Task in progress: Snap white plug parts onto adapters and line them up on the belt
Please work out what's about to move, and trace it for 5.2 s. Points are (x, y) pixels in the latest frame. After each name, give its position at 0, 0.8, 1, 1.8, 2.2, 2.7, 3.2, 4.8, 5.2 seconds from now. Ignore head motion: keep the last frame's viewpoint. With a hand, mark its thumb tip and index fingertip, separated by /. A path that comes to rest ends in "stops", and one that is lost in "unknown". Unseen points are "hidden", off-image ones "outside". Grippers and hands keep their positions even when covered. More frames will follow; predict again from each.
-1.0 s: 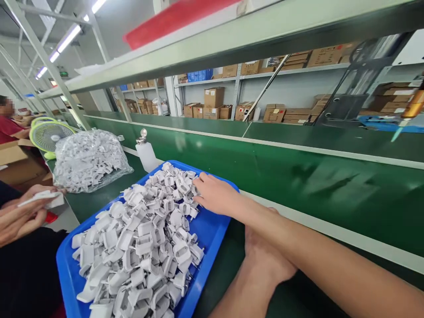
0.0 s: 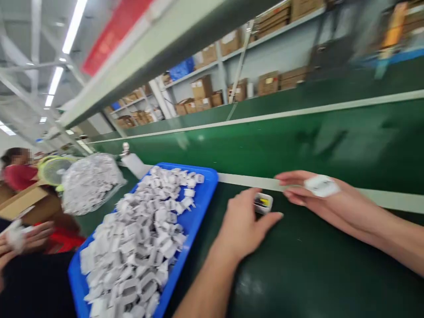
white adapter body: (263, 203) (260, 218) (264, 222) (270, 224) (269, 222) (374, 242) outside stops
white two-pin plug cap: (321, 185) (269, 198) (269, 213) (271, 215) (270, 215) (388, 235) hidden hidden hidden
left hand: (279, 213)/(267, 192) (285, 228)/(271, 213) (284, 228)/(271, 214) (289, 233)/(274, 219) (285, 230)/(273, 219) (305, 253)/(280, 208) (274, 226)/(271, 227) unknown
right hand: (278, 182)/(276, 181) (283, 200)/(276, 192) (284, 214)/(271, 211) (279, 216)/(274, 219) (280, 215)/(283, 226) (399, 239)/(399, 240) (339, 254)/(308, 249) (193, 195)/(189, 200) (187, 187)/(189, 190)

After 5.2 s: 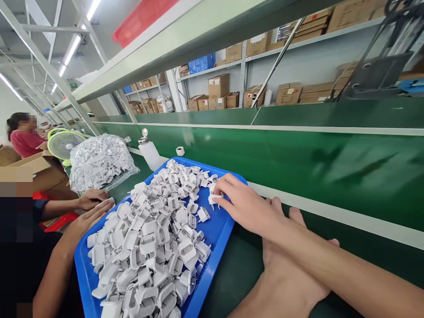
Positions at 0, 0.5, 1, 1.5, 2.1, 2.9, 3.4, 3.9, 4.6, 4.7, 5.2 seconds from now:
white adapter body: (180, 151) (180, 151) (180, 151) (194, 155) (326, 275) outside (376, 293) (372, 288) (375, 298) (379, 298) (369, 295)
white two-pin plug cap: (215, 200) (258, 198) (277, 203) (260, 198) (276, 209) (375, 276) outside (399, 264) (371, 285) (368, 285) (357, 280)
left hand: (331, 243)/(309, 209) (280, 198)/(260, 190) (292, 202)/(279, 198) (273, 208)/(268, 188) (286, 208)/(283, 210) (364, 295)/(360, 247) (360, 291)/(344, 259) (368, 303)/(337, 264) (378, 307)/(349, 289) (376, 308)/(351, 287) (382, 308)/(348, 286)
right hand: (216, 194)/(218, 198) (250, 194)/(247, 187) (223, 154)/(223, 153) (196, 159)/(199, 156) (339, 284)/(309, 256) (398, 307)/(378, 276) (423, 259)/(411, 252) (398, 273)/(365, 247) (365, 281)/(384, 293) (363, 282)/(379, 293) (370, 280)/(374, 295)

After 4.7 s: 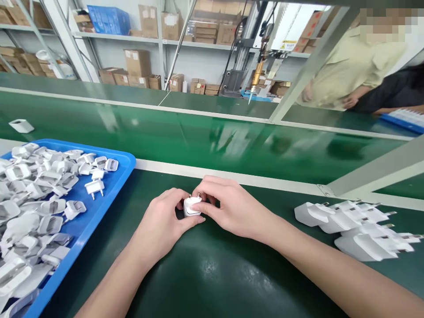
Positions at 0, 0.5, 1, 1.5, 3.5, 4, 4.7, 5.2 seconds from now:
white adapter body: (192, 210) (193, 209) (223, 216) (308, 214) stops
white two-pin plug cap: (193, 204) (194, 201) (228, 208) hidden hidden hidden hidden (321, 211)
white adapter body: (21, 126) (21, 126) (21, 126) (21, 126) (120, 137) (142, 165) (167, 198) (184, 210)
white two-pin plug cap: hidden hidden hidden hidden hidden hidden (198, 176) (189, 200)
left hand: (201, 216)/(192, 210) (202, 215)/(190, 210) (209, 226)/(199, 202) (203, 215)/(201, 208) unknown
right hand: (193, 203)/(199, 207) (198, 200)/(197, 209) (233, 220)/(234, 218) (262, 235)/(260, 219) (146, 137)/(148, 129) (79, 186)/(76, 185) (191, 178)/(200, 172) (188, 201)/(190, 207)

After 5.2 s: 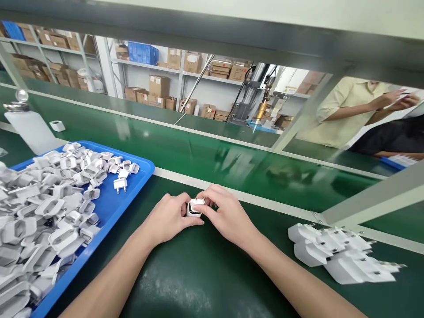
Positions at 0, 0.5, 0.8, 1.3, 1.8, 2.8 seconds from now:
white adapter body: (193, 210) (192, 212) (191, 211) (192, 215) (198, 233) (192, 235)
white two-pin plug cap: (197, 203) (195, 206) (196, 205) (196, 206) (204, 220) (208, 217)
left hand: (203, 220)/(187, 215) (203, 221)/(187, 215) (202, 221)/(186, 215) (203, 223)/(188, 217) (215, 243)/(193, 232) (214, 244)/(196, 222)
right hand: (196, 204)/(197, 209) (195, 203)/(196, 209) (195, 205)/(196, 208) (192, 210)/(196, 209) (202, 219)/(205, 223) (204, 218)/(209, 220)

